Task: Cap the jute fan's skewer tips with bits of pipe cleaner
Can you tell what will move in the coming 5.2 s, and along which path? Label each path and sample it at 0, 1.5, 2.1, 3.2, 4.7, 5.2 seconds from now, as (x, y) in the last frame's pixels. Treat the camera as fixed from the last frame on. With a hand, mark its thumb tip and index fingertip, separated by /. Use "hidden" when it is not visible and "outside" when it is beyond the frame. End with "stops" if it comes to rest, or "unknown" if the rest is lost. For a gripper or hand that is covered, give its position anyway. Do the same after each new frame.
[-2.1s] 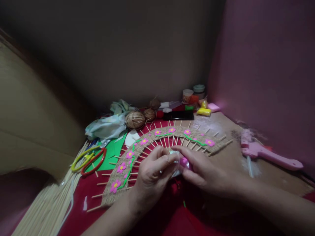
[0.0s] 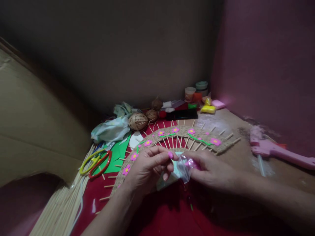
small plastic bag of pink clay: (187, 166) (188, 195) (192, 184) (192, 155) (201, 110) (190, 106)
left hand: (171, 154)/(172, 158) (168, 151)/(170, 153) (170, 153)/(172, 159) (188, 165)/(183, 168) (215, 207)/(204, 204) (197, 183)/(205, 187)
right hand: (185, 169)/(175, 172) (199, 195)/(197, 197) (200, 204)/(194, 187) (185, 158)/(190, 157) (199, 98)/(198, 101) (189, 87)/(190, 83)

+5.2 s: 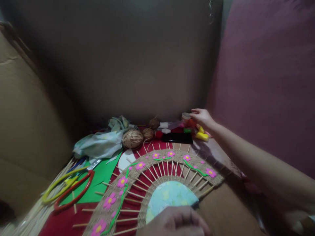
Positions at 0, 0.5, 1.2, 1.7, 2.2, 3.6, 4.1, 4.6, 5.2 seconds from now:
small plastic bag of pink clay: (187, 130) (180, 125) stops
left hand: (202, 227)/(207, 233) (161, 173)/(180, 170) (172, 180)/(183, 171) (181, 190)/(197, 189) outside outside outside outside outside
right hand: (189, 114)/(189, 111) (187, 205)/(175, 202) (183, 212)/(174, 214) (210, 168)/(200, 164) (196, 151)/(195, 149) (179, 156)/(178, 158) (178, 159)/(180, 164) (184, 159)/(181, 162) (189, 157)/(181, 157)

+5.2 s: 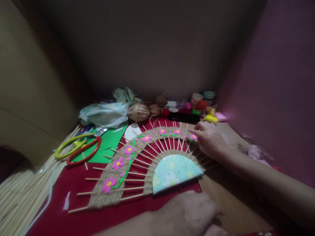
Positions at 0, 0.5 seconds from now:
right hand: (196, 136)/(187, 135) (189, 139)/(184, 140)

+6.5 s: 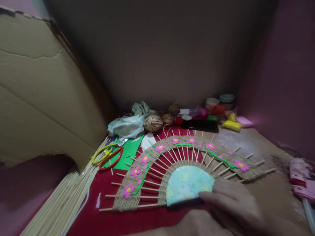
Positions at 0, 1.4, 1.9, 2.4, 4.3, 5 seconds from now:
right hand: (215, 202)/(201, 198) (214, 207)/(199, 198) (202, 168)/(189, 157) (181, 151)/(179, 148) (182, 192)/(169, 174) (128, 128)/(125, 112)

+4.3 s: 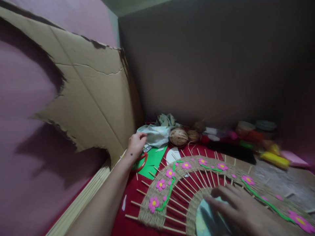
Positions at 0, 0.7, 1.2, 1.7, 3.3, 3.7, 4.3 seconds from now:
pale green patterned cloth: (156, 135) (154, 132) (150, 133) (152, 132) (155, 134) (154, 134) (153, 129)
left hand: (146, 138)/(148, 136) (149, 125)/(152, 125) (141, 121)/(144, 119) (153, 121)/(151, 116) unknown
right hand: (217, 224)/(203, 197) (155, 136)/(155, 121) (158, 134)/(158, 135) (157, 137)/(158, 137) (164, 121)/(166, 119) (164, 124)/(163, 123) (166, 119)/(161, 115)

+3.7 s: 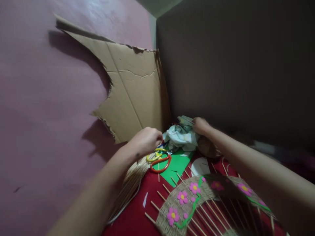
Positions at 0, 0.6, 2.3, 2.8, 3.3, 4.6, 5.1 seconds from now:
pale green patterned cloth: (181, 136) (180, 131) (180, 143) stops
dark blue pipe cleaner: hidden (161, 136) (169, 129) (169, 130) (170, 135) hidden hidden
bundle of colored pipe cleaners: hidden hidden hidden (218, 110) (203, 123) (200, 128) (194, 127)
light blue pipe cleaner: hidden hidden (189, 121) (236, 101) (212, 109) (213, 125) (266, 128)
left hand: (158, 146)/(161, 147) (157, 138)/(158, 138) (180, 145)/(177, 137) (178, 145)/(177, 137) (171, 136)/(169, 134) (183, 119)/(181, 118) (176, 120)/(175, 119)
right hand: (193, 127)/(191, 126) (196, 122)/(190, 117) (202, 125)/(203, 123) (254, 100)/(258, 102) (225, 106)/(222, 107) (255, 134)/(250, 132) outside

